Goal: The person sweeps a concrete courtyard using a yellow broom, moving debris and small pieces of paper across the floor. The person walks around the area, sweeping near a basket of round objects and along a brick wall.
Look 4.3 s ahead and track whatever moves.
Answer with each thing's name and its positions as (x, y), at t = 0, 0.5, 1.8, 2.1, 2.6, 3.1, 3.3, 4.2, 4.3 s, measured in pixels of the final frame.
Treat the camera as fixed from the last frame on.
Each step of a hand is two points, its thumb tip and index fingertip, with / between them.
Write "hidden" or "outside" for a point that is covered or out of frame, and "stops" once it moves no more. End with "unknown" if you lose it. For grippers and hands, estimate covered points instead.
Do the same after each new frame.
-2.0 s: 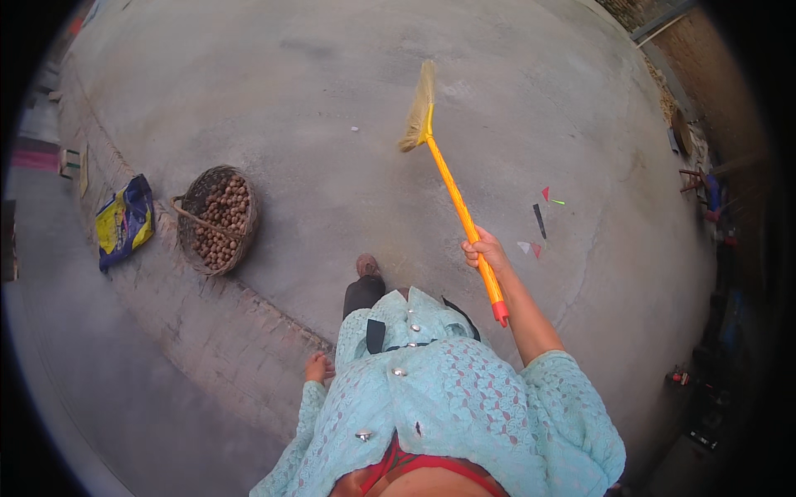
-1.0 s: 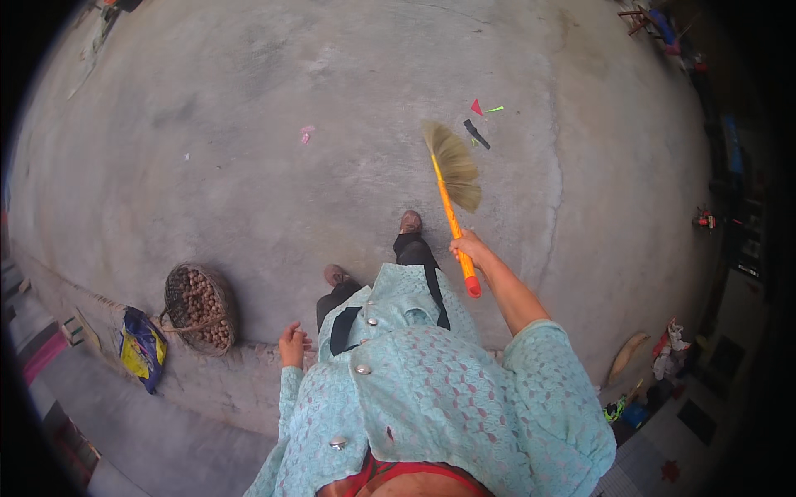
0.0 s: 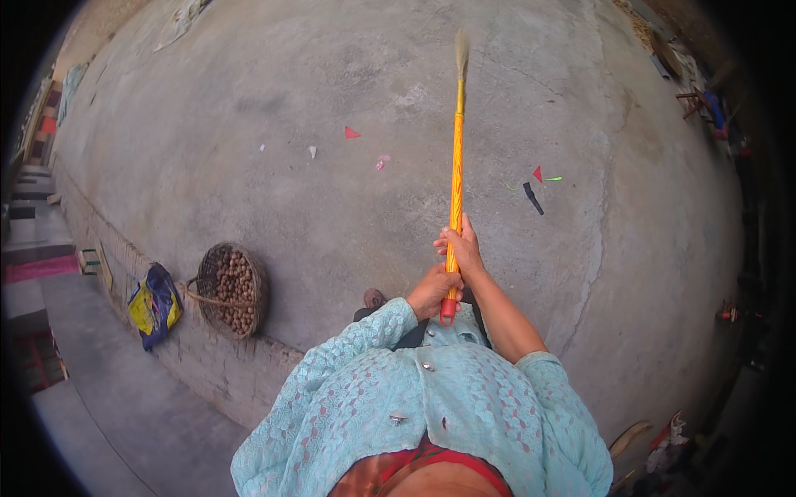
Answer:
yellow broom with orange handle: (456, 180) (394, 214) (502, 223) (438, 185) (412, 154) (526, 154) (550, 170) (416, 111) (454, 104)
black paper strip: (532, 198) (532, 198) (538, 197) (505, 154) (504, 151) (504, 151) (504, 151) (441, 98) hidden
left hand: (461, 276)/(461, 273) (380, 270)/(379, 274) (455, 270)/(453, 273) (407, 245)/(404, 248) (398, 253)/(396, 246) (469, 215)/(472, 216) (510, 205)/(508, 210) (405, 189)/(402, 185) (430, 183)/(427, 178)
right hand: (445, 230)/(453, 213) (501, 290)/(506, 283) (489, 319)/(493, 309) (516, 304)/(509, 306) (552, 238)/(546, 242) (562, 251)/(554, 257) (556, 276)/(549, 284) (554, 236)/(549, 239) (548, 237)/(546, 238)

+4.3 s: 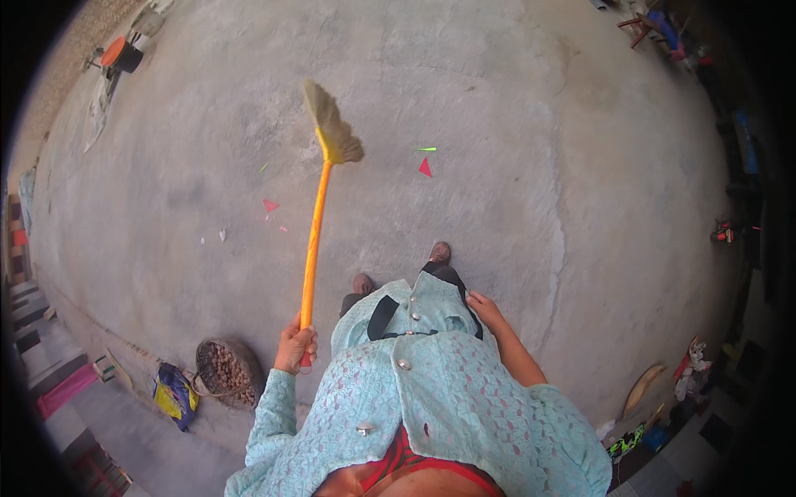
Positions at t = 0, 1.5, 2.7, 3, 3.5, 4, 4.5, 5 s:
yellow broom with orange handle: (317, 217) (340, 194) (552, 235) (546, 224) (370, 200) (259, 190) (409, 203) (324, 183)
bright red triangular paper scrap: (425, 168) (425, 168) (425, 168) (425, 168) (364, 155) (294, 144) (259, 159) (259, 159)
neon green paper strip: (428, 149) hidden hidden (587, 217) (414, 127) (391, 121) (366, 115) (341, 110)
left hand: (312, 329)/(312, 316) (321, 307)/(319, 285) (485, 271)/(491, 265) (514, 248)/(513, 246) (341, 273)/(343, 269) (293, 286)/(285, 272) (392, 290)/(386, 273) (349, 262)/(333, 250)
right hand: (469, 299)/(472, 292) (464, 300)/(467, 292) (478, 346)/(475, 344) (491, 354)/(488, 353) (475, 314)/(476, 309) (483, 317)/(481, 314) (499, 300)/(496, 293) (520, 261)/(517, 258)

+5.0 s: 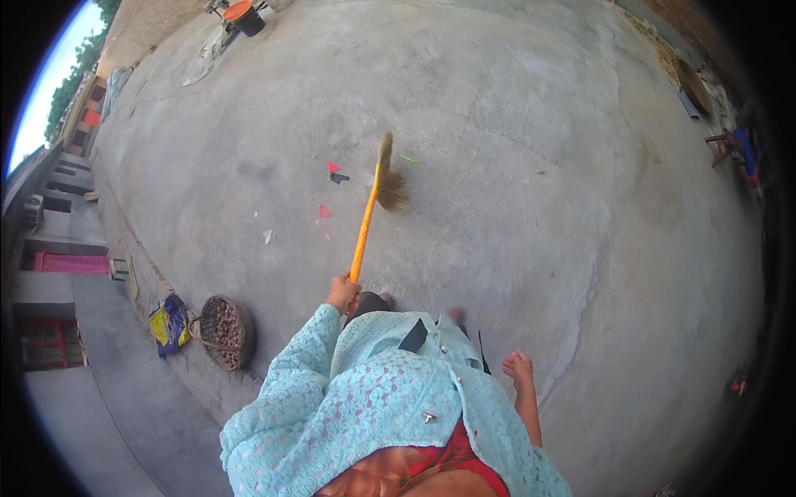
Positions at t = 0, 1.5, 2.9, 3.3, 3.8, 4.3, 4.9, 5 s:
yellow broom with orange handle: (368, 216) (400, 164) (456, 151) (399, 117) (524, 129) (509, 146) (457, 105) (466, 98)
neon green paper strip: (409, 158) hidden (387, 131) stops
left hand: (360, 289)/(353, 274) (379, 223)/(372, 216) (411, 188)/(412, 188) (386, 170)/(384, 165) (477, 168)/(482, 164) (471, 175)/(471, 176) (447, 154)/(446, 150) (452, 147)/(451, 143)
right hand: (513, 354)/(513, 350) (542, 252)/(541, 259) (520, 264)/(525, 264) (522, 261)/(527, 261) (525, 263)/(529, 263) (545, 263)/(544, 263) (572, 231)/(570, 234) (572, 210)/(572, 213)

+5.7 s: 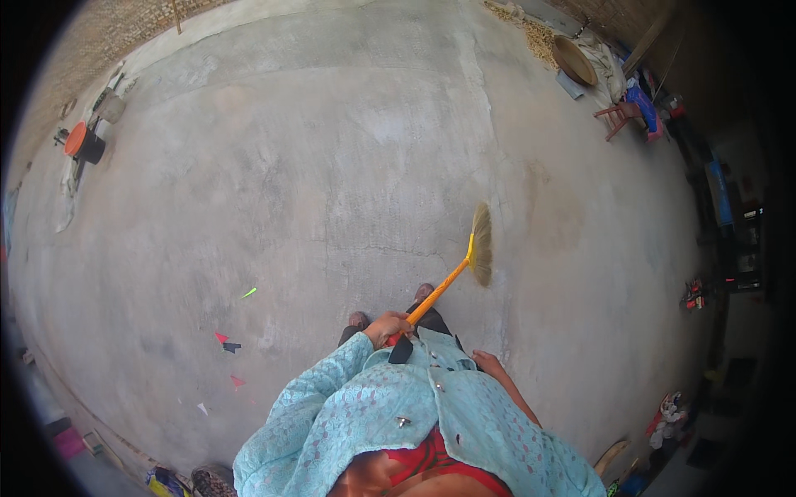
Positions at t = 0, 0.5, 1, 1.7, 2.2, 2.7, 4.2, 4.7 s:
yellow broom with orange handle: (449, 280) (326, 259) (303, 233) (448, 234) (342, 223) (335, 160) (298, 123) (416, 90)
left hand: (410, 328)/(415, 322) (310, 326)/(308, 316) (303, 314)/(301, 301) (412, 274)/(411, 270) (340, 278)/(336, 277) (350, 212)/(346, 209) (319, 165)/(316, 164) (400, 125)/(399, 128)
right hand: (473, 357)/(474, 350) (470, 302)/(468, 299) (469, 309)/(466, 305) (484, 320)/(479, 317) (491, 285)/(487, 282) (480, 221)/(478, 219) (472, 189)/(468, 192) (477, 186)/(472, 189)

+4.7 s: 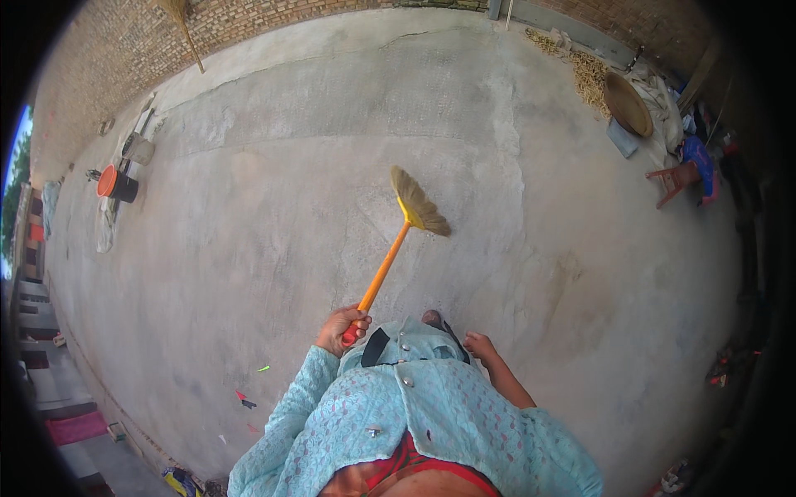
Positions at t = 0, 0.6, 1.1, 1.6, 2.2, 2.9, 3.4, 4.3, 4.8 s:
yellow broom with orange handle: (393, 252) (320, 241) (300, 188) (405, 143) (314, 134) (361, 53) (390, 41) outside outside
left hand: (363, 314)/(368, 306) (326, 294)/(325, 291) (314, 242)/(309, 237) (379, 188)/(383, 188) (336, 167)/(327, 171) (356, 80)/(354, 82) (379, 50)/(378, 53) outside/(395, 3) outside
right hand: (466, 340)/(465, 334) (477, 305)/(477, 302) (482, 249)/(482, 249) (484, 222)/(484, 225) (484, 170)/(482, 174) (491, 114)/(494, 119) (500, 110)/(499, 115) (484, 35)/(486, 39) (495, 39)/(495, 45)

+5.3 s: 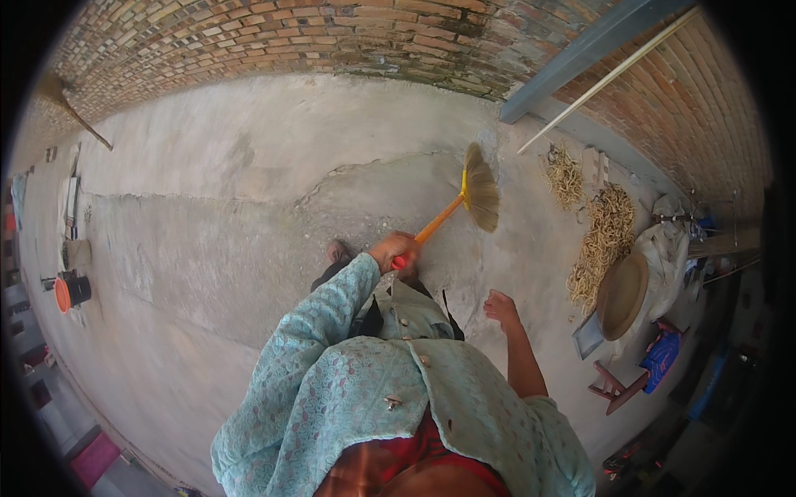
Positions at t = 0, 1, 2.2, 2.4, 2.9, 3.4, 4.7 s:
yellow broom with orange handle: (448, 211) (264, 163) (204, 228) (208, 222) (299, 148) (236, 213) (190, 152)
left hand: (415, 248)/(416, 243) (238, 253)/(243, 239) (223, 272)/(223, 267) (227, 272)/(227, 265) (293, 208)/(297, 206) (258, 257)/(258, 255) (198, 186)/(202, 188)
right hand: (491, 298)/(489, 292) (452, 230)/(453, 229) (443, 195)/(442, 195) (457, 206)/(456, 206) (459, 199)/(458, 198) (445, 171)/(443, 171) (298, 91)/(301, 95)

